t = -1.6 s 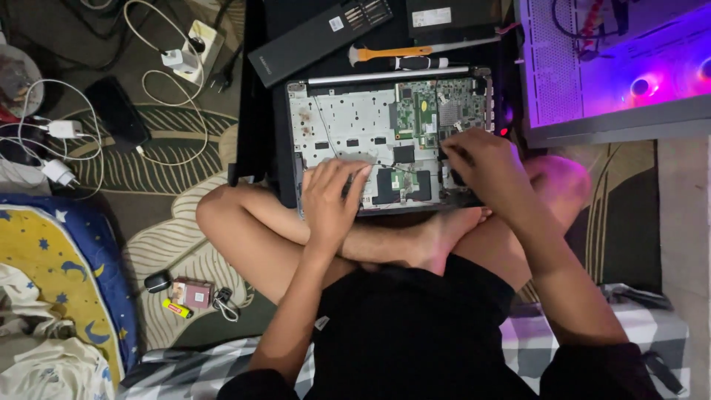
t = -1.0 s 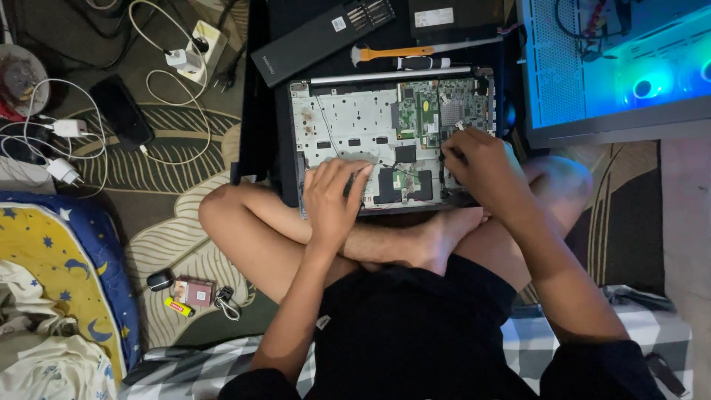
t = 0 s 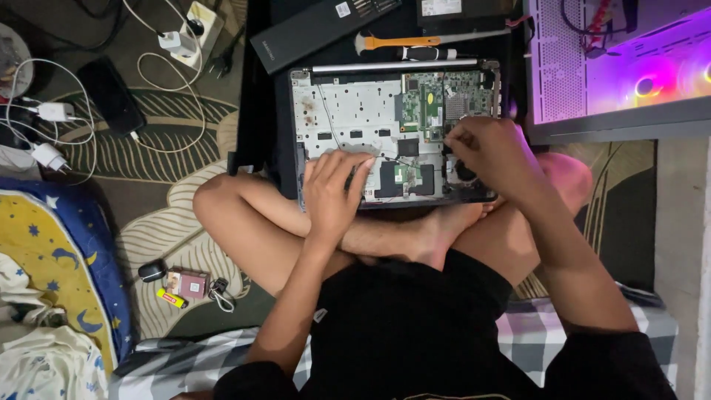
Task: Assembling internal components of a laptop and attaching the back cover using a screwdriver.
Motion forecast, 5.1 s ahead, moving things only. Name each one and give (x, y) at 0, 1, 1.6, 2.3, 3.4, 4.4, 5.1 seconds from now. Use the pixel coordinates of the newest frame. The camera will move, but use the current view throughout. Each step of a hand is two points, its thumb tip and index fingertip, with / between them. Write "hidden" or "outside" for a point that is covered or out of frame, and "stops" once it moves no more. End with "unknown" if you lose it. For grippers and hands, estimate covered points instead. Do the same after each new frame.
thin black wire: (337, 138) (337, 138) (337, 138) (340, 136) (395, 99) (400, 94) (390, 106)
right hand: (455, 149)/(453, 142) (450, 142)/(450, 139) (451, 143)/(451, 142) (433, 140)/(421, 138) (461, 82)/(465, 91) (474, 85)/(477, 83) (457, 95)/(459, 88)

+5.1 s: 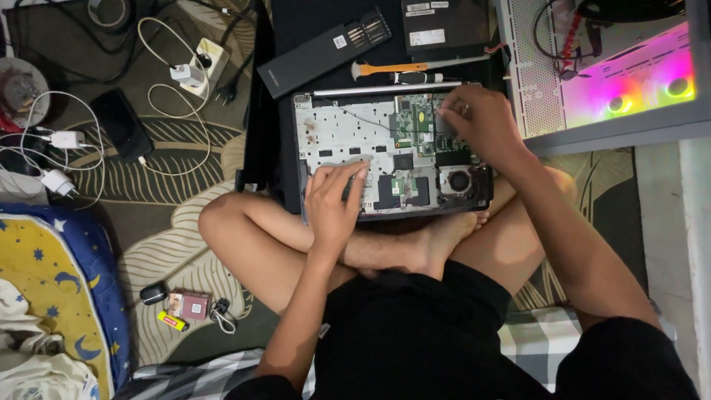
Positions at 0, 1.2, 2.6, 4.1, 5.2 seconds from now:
black laptop battery: (446, 24) (446, 24) (446, 24) (374, 211) (352, 266)
orange-handled brush: (390, 68) (390, 68) (390, 68) (390, 68) (368, 55)
thin black wire: (383, 126) (393, 113) (365, 100) stops
left hand: (366, 171)/(369, 164) (364, 176)/(366, 162) (361, 176)/(365, 162) (324, 200)/(337, 178) (288, 239)/(354, 214)
right hand: (444, 114)/(445, 108) (469, 121)/(476, 101) (396, 74)/(394, 57) (424, 212)/(422, 217) (371, 55)/(372, 50)

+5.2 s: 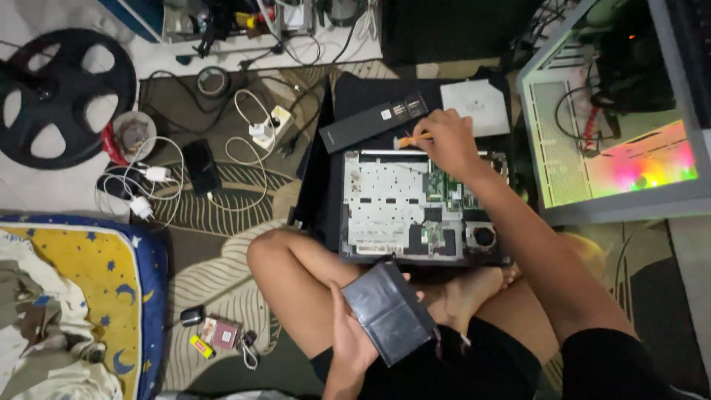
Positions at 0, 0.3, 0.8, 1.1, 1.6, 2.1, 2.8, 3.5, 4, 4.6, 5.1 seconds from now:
black laptop battery: (388, 311) (374, 298) (415, 285) (431, 284) (418, 286) (427, 278) (415, 259) (421, 281) (415, 280) (429, 316) (439, 328)
orange-handled brush: (414, 139) (425, 120) (464, 277) (476, 259) (449, 257) (483, 253) (448, 307) (475, 266) (466, 257) (441, 284) (479, 268)
left hand: (331, 282)/(391, 267) (314, 275)/(377, 254) (364, 257)/(417, 238) (393, 257)/(440, 253) (382, 255)/(432, 241) (373, 250)/(433, 236) (359, 250)/(406, 228) (403, 248)/(399, 226) (379, 357)/(398, 316) (393, 257)/(438, 253) (437, 368)/(461, 327)
right hand: (416, 140)/(417, 136) (430, 130)/(432, 123) (457, 287)/(443, 278) (453, 265)/(450, 261) (434, 271)/(424, 266) (462, 253)/(457, 249) (444, 303)/(428, 295) (458, 267)/(441, 268) (438, 266)/(429, 260) (425, 268)/(413, 257) (461, 260)/(454, 252)

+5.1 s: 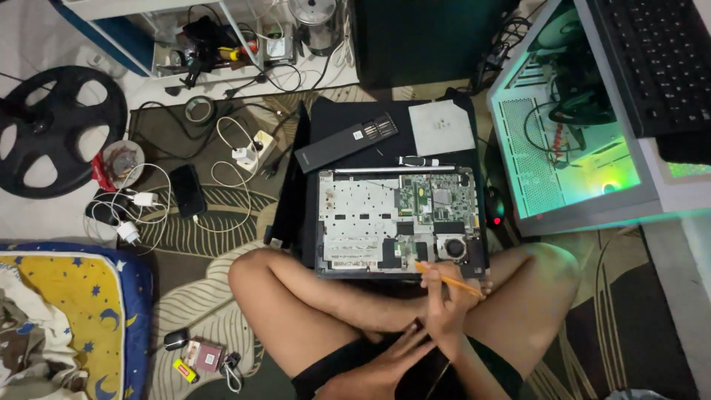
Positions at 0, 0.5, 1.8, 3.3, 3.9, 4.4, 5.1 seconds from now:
black laptop battery: (413, 342) (406, 327) (385, 295) (393, 288) (372, 274) (359, 288) (361, 239)
orange-handled brush: (447, 279) (485, 260) (433, 278) (421, 249) (456, 271) (441, 238) (426, 204)
left hand: (414, 385)/(436, 341) (415, 341)/(417, 305) (346, 274)/(386, 260) (348, 245)/(396, 254) (316, 244)/(376, 217) (302, 270)/(329, 244) (324, 258)/(323, 236)
right hand: (430, 272)/(423, 265) (474, 263)/(484, 285) (411, 276)/(403, 271) (393, 258)/(390, 265) (436, 267)/(446, 281) (393, 350)/(403, 306) (395, 223)/(418, 224)

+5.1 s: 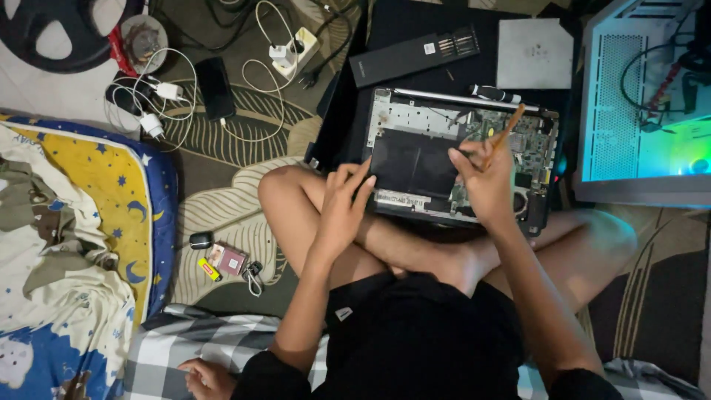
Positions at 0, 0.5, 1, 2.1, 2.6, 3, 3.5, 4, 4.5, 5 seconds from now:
black laptop battery: (414, 164) (411, 174) (428, 181) stops
orange-handled brush: (502, 136) (477, 138) (515, 143) hidden (477, 168) (485, 161) (477, 178) (474, 180) stops
left hand: (371, 179)/(373, 154) (379, 187)/(371, 159) (438, 185)/(434, 146) (438, 174)/(432, 142) stops
right hand: (456, 151)/(485, 158) (443, 162)/(470, 159) (488, 157)/(505, 162) (459, 124)/(463, 119) (477, 168)/(478, 166) (483, 175)/(487, 174) (484, 173)/(487, 175) (478, 168)/(481, 172) stops

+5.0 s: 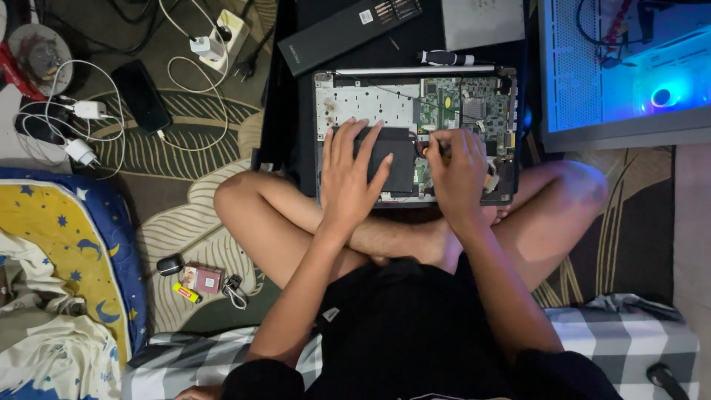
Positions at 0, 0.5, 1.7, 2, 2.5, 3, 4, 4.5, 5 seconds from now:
orange-handled brush: (427, 152) (425, 153) (450, 162) (450, 162) (450, 162) (450, 162) (444, 162) (443, 149) (486, 84)
black laptop back cover: (273, 94) (273, 94) (273, 94) (273, 94) (273, 94) (273, 94) (273, 94) (273, 94) (227, 76)
left hand: (392, 154)/(380, 125) (391, 154)/(380, 124) (397, 137)/(394, 116) (416, 127)/(415, 126) (415, 130)/(414, 127) (416, 125)/(411, 121) (368, 146)/(371, 137) (281, 154)/(244, 142) (215, 161)/(230, 165)
right hand: (435, 137)/(436, 138) (432, 137)/(435, 140) (443, 131)/(439, 126) (442, 123)/(435, 123) (437, 127)/(434, 125) (436, 126)/(435, 130) (443, 172)/(460, 152) (457, 156)/(468, 154) (502, 103)/(499, 81)

